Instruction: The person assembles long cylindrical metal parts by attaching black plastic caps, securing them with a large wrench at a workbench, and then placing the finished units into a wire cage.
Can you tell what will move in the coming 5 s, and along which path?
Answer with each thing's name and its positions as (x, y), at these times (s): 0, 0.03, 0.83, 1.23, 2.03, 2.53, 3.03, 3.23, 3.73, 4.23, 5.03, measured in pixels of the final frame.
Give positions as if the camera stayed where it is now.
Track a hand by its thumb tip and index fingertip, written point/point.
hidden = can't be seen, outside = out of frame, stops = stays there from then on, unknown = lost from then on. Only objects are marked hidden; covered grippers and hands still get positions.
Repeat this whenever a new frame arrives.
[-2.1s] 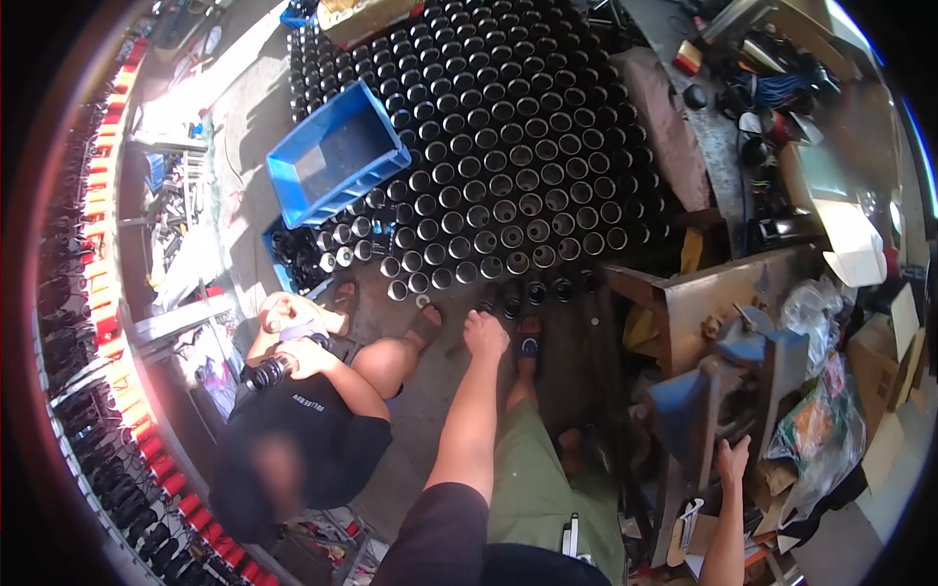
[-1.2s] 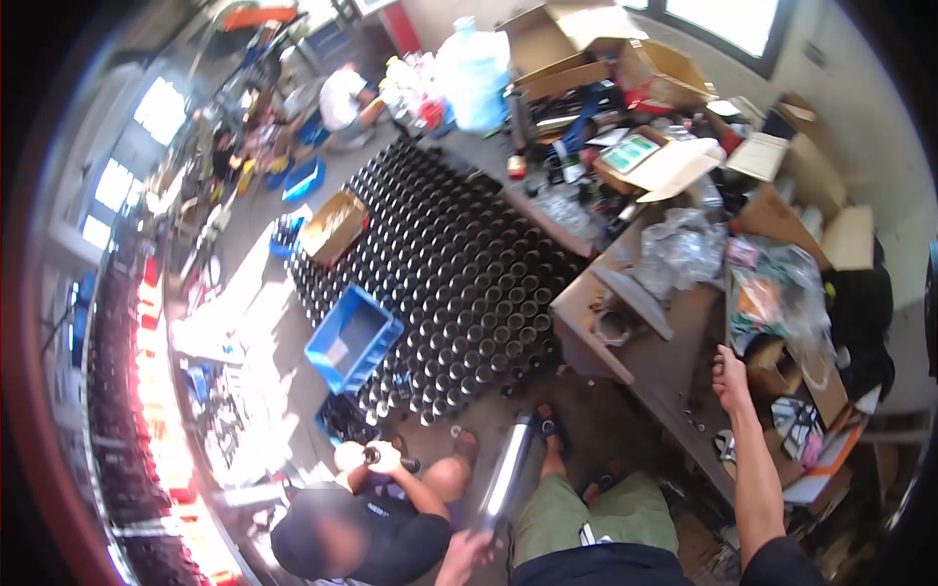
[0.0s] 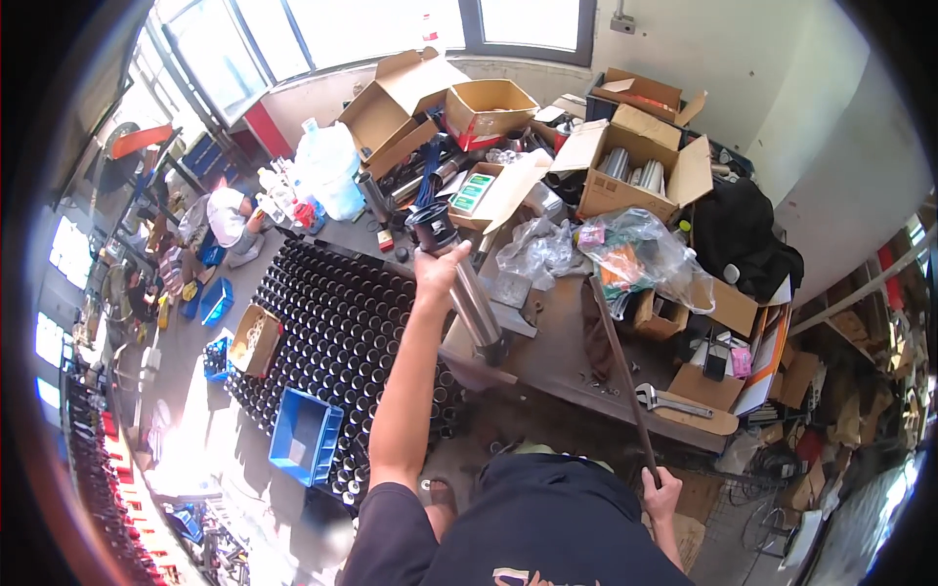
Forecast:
long steel cylinder: (471, 303) (473, 304) (477, 313) (482, 317) (471, 313) (488, 323) (481, 327) (471, 323) (465, 319) stops
black plastic cap: (432, 229) (433, 228) (476, 280) (476, 281) (467, 280) (493, 292) (510, 291) (503, 278) (484, 283) (483, 279) (463, 285)
long rusty metal rod: (624, 381) (624, 377) (594, 368) (592, 370) (608, 354) (605, 343) (584, 334) hidden hidden hidden hidden
left hand: (468, 243)/(455, 242) (468, 245)/(452, 245) (505, 290)/(470, 280) (491, 287)/(461, 289) (495, 287)/(456, 288) (520, 304)/(483, 293) (525, 309)/(484, 289) (502, 294)/(477, 284) (510, 323)/(500, 278) (497, 301)/(478, 290) (499, 335)/(505, 299)
right hand: (647, 470)/(649, 477) (647, 469)/(650, 475) (647, 456)/(652, 456) (656, 452)/(661, 450) (679, 425)/(694, 424) (611, 410)/(620, 418) (561, 338)/(584, 316) (470, 295)/(502, 259) (464, 290)/(460, 275) (459, 292)/(480, 265) (459, 307)/(450, 272)

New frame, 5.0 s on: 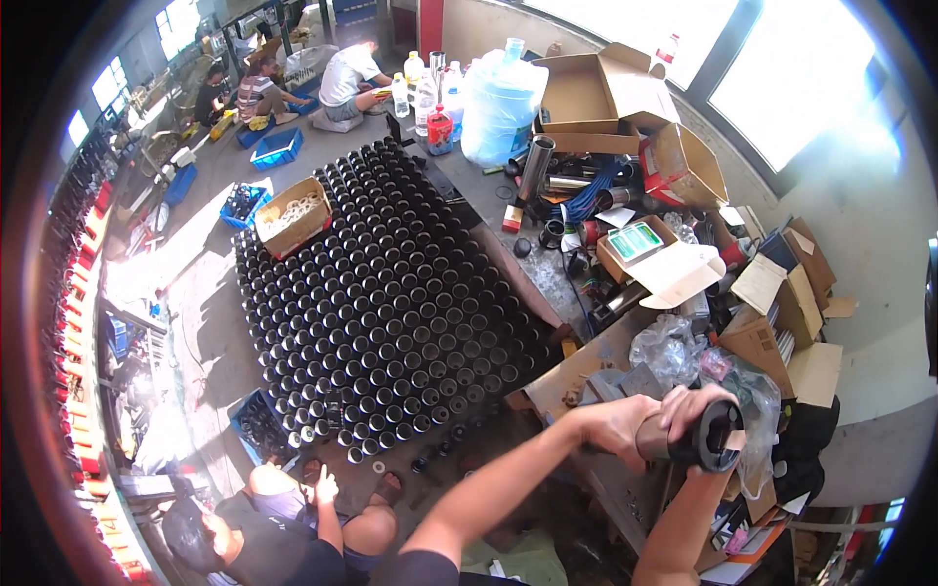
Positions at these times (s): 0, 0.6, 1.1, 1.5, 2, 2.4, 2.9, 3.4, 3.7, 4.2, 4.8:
long steel cylinder: (639, 435) (642, 441) (634, 429) (643, 436) (640, 434) (638, 442) (637, 442) (638, 433) (636, 425) (599, 432) (612, 427)
black plastic cap: (709, 435) (715, 448) (714, 413) (722, 431) (719, 424) (717, 443) (721, 439) (717, 425) (709, 420) stops
left hand: (650, 465)/(672, 426) (646, 475)/(680, 435) (665, 439)/(660, 407) (671, 451)/(669, 411) (672, 443)/(661, 411) (675, 448)/(661, 417) (668, 437)/(655, 411) (665, 437)/(656, 408) (658, 432)/(645, 404) (638, 435)/(627, 410) (639, 439)/(625, 414)
right hand: (691, 457)/(696, 403) (721, 454)/(702, 420) (698, 418)/(722, 387) (697, 451)/(728, 391) (716, 443)/(717, 385) (728, 438)/(707, 423) (710, 440)/(700, 408) (694, 444)/(703, 400) (673, 440)/(713, 384) (692, 477)/(686, 411) (679, 473)/(691, 402)

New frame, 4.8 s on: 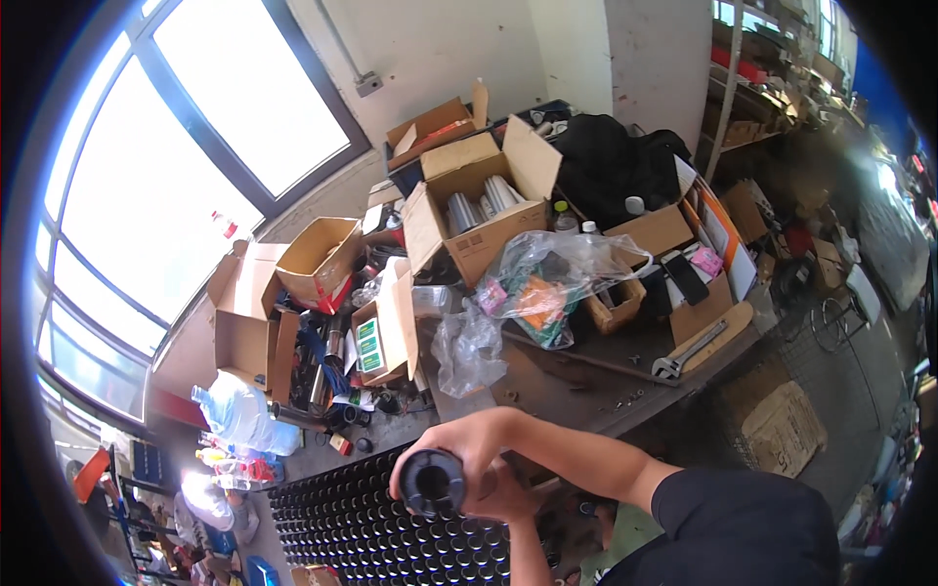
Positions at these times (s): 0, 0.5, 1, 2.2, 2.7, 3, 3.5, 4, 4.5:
long steel cylinder: (476, 486) (476, 484) (471, 500) (490, 461) (479, 457) stops
black plastic cap: (432, 483) (431, 480) (431, 499) (453, 453) (438, 452) (439, 462) (456, 453) (447, 446) (443, 457)
left hand: (498, 459)/(470, 469) (490, 458)/(463, 471) (499, 466)/(464, 475) (506, 439)/(460, 452) (494, 438)/(454, 459) (496, 436)/(454, 458) stops
right hand: (468, 523)/(402, 504) (471, 513)/(430, 503) (454, 524)/(420, 497) (452, 473)/(494, 448) (461, 458)/(432, 440) (447, 436)/(403, 459) (478, 448)/(439, 449) (459, 465)/(441, 424) (432, 491)/(444, 432)

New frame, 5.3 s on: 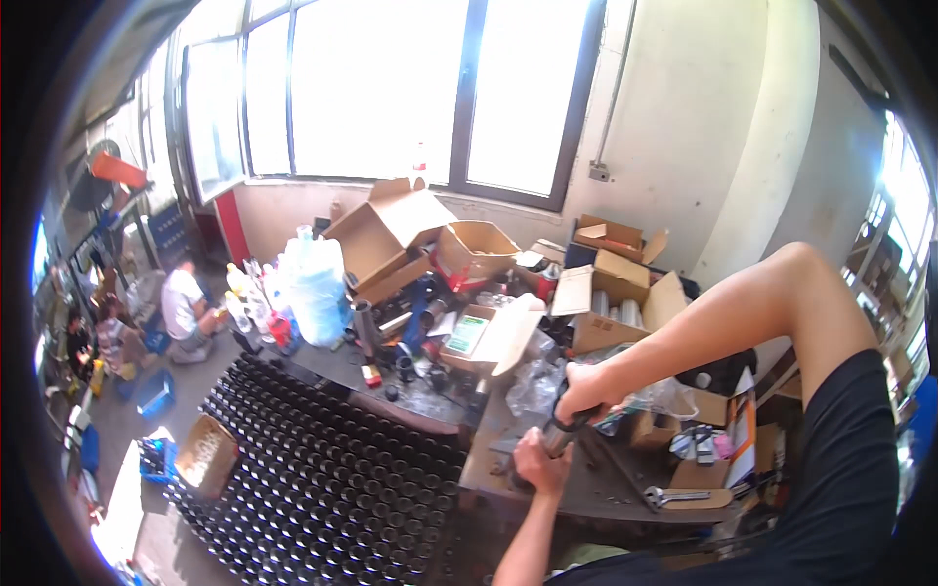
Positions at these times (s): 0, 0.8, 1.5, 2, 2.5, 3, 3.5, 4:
long steel cylinder: (551, 441) (542, 449) (556, 444) (558, 431) (553, 428) (557, 428) (542, 445) (532, 446)
black plastic cap: (575, 409) (570, 413) (586, 410) (583, 402) (582, 395) (580, 404) (577, 392) (554, 404)
left hand: (562, 437)/(527, 428) (562, 440)/(530, 427) (560, 442)/(529, 428) (565, 435)/(538, 418) (558, 430)/(535, 416) (561, 429)/(538, 415) (577, 426)/(543, 411) (557, 433)/(533, 409)
right hand: (550, 425)/(558, 402) (546, 421)/(568, 389) (578, 449)/(566, 372) (581, 404)/(542, 394) (576, 403)/(542, 399) (597, 421)/(552, 369) (579, 414)/(583, 374) (584, 408)/(533, 401)

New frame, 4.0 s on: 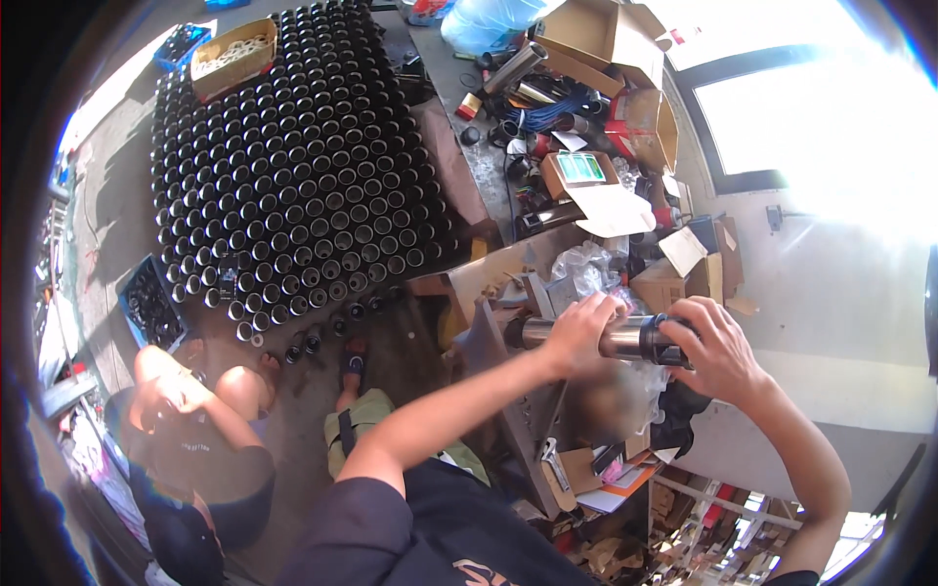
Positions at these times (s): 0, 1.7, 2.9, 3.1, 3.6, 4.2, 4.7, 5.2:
long steel cylinder: (583, 335) (581, 347) (611, 347) (615, 348) (603, 353) (598, 335) (579, 325) (621, 348)
black plastic cap: (670, 340) (428, 495) hidden hidden hidden hidden hidden hidden
black plastic cap: (501, 135) (501, 135) (501, 135) (501, 135) (501, 135) (501, 135) (499, 141) (590, 192)
left hand: (614, 352)/(623, 312) (600, 336)/(595, 305) (585, 361)/(611, 344) (590, 372)/(611, 362) (603, 387)/(624, 348) (558, 239)/(562, 235) (498, 152)/(489, 144) (562, 172)/(558, 202)
right hand: (674, 370)/(668, 320) (441, 489)/(438, 491) (476, 476)/(474, 475) (486, 447)/(486, 444) (521, 432)/(520, 428) (582, 372)/(632, 357) (604, 381)/(630, 368) (586, 353)/(632, 340)

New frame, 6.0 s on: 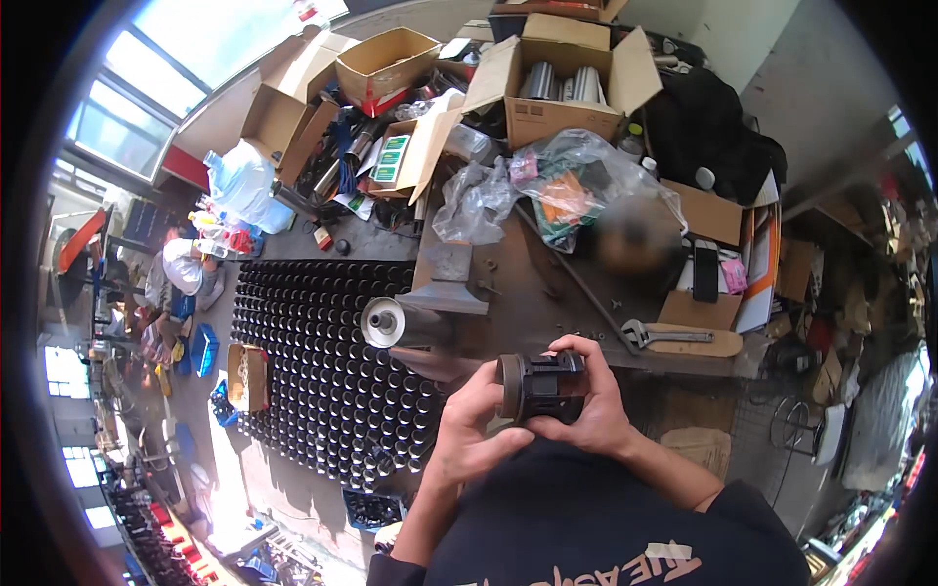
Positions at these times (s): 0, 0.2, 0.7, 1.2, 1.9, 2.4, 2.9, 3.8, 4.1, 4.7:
long steel cylinder: (406, 325) (406, 325) (406, 325) (406, 325) (406, 325) (406, 325) (406, 325) (421, 325) (407, 320) (383, 323)
black plastic cap: (542, 387) (557, 407) (536, 432) (517, 430) (535, 373) (502, 379) (493, 369) (477, 227) (639, 247) (742, 405)
left hand: (531, 431)/(523, 398) (541, 442)/(547, 412) (514, 442)/(533, 437) (502, 454)/(538, 420) (514, 379)/(516, 371) (476, 375)/(491, 375) (472, 373)/(485, 369) (456, 337)/(409, 330) (449, 331)/(412, 321) (426, 324)/(414, 325)
right hand: (529, 424)/(549, 346) (531, 438)/(575, 364) (508, 471)/(574, 425) (500, 459)/(554, 429) (571, 348)/(531, 362) (532, 389)/(510, 380) (517, 394)/(507, 373) (575, 164)/(476, 177) (703, 218)/(616, 196) (757, 402)/(734, 378)

